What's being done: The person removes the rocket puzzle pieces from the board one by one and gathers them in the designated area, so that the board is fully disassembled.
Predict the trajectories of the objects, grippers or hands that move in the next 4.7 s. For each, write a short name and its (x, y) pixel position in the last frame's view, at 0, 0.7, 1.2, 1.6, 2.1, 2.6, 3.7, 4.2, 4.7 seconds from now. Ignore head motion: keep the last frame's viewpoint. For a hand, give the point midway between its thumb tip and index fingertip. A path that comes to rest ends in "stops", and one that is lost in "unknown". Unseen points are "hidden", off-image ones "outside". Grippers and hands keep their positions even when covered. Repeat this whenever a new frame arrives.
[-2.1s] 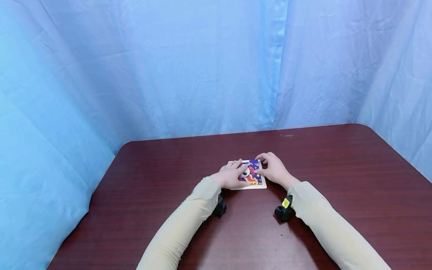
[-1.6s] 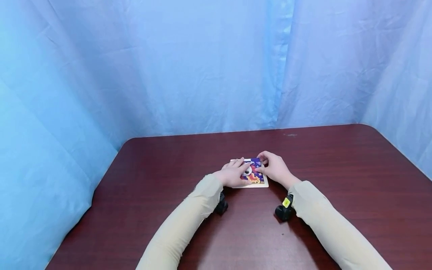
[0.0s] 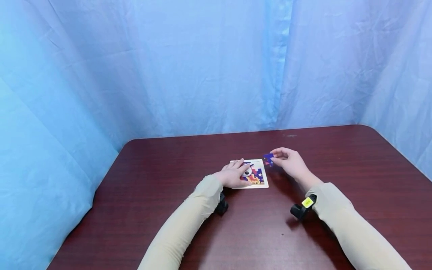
dark purple corner puzzle piece: (269, 160) (288, 160) (304, 161) (312, 162) (321, 164) stops
right hand: (274, 156) (292, 156) (307, 157) (315, 159) (323, 160) (323, 162) (321, 162) stops

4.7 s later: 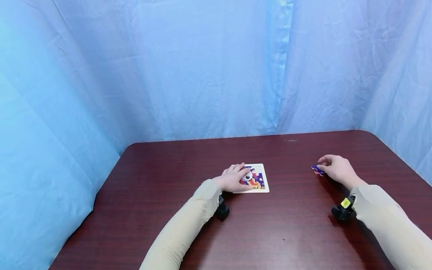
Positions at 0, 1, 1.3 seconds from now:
right hand: (319, 165) (280, 169) (269, 170)

